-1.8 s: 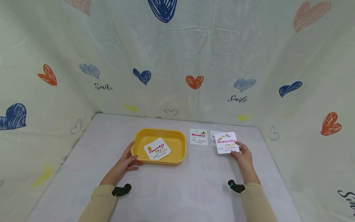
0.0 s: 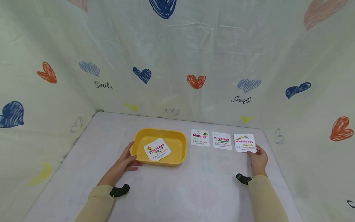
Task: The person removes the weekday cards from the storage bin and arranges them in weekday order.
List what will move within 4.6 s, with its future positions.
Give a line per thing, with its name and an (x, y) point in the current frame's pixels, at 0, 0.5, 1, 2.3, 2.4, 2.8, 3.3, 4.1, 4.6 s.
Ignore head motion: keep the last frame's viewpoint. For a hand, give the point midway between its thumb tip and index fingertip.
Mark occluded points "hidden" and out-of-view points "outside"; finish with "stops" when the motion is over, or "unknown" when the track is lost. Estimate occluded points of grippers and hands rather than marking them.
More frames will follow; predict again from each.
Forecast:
right hand: (254, 150) (253, 150) (253, 151) (254, 151) (254, 151) (251, 151) (229, 149) (200, 145) (180, 143)

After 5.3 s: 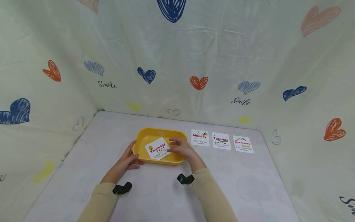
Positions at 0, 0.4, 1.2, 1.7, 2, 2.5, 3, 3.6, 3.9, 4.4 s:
right hand: (166, 146) (164, 146) (162, 150) (162, 150) (163, 149) (163, 150) (163, 151) (162, 152) (161, 152) (167, 149)

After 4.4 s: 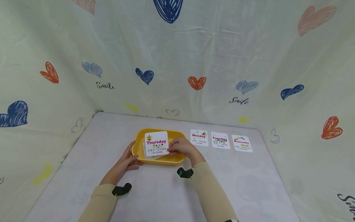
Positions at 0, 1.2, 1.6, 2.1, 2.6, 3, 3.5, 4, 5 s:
Thursday card: (156, 144) (183, 140) (193, 146) (202, 153) (200, 156) stops
right hand: (166, 149) (193, 147) (203, 153) (212, 160) (210, 163) (208, 163) stops

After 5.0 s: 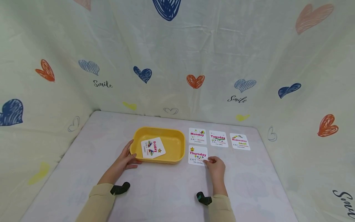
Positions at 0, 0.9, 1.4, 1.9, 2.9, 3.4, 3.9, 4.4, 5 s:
right hand: (205, 161) (175, 148) (161, 145) (156, 142) (153, 146) (154, 147) (153, 149) (152, 148) (153, 144)

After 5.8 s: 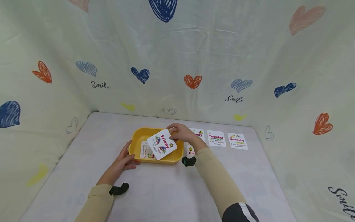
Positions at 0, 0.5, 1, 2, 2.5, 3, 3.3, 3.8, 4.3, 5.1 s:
Friday card: (162, 144) (175, 145) (188, 148) (211, 157) (216, 159) (218, 158) stops
right hand: (165, 134) (179, 136) (192, 139) (213, 151) (220, 153) stops

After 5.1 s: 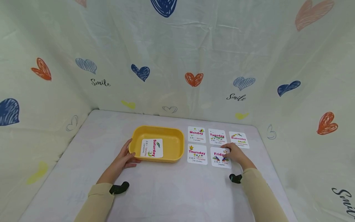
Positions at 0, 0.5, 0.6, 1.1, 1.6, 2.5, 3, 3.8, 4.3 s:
right hand: (222, 154) (222, 153) (222, 152) (205, 146) (185, 143) (161, 143) (156, 146) stops

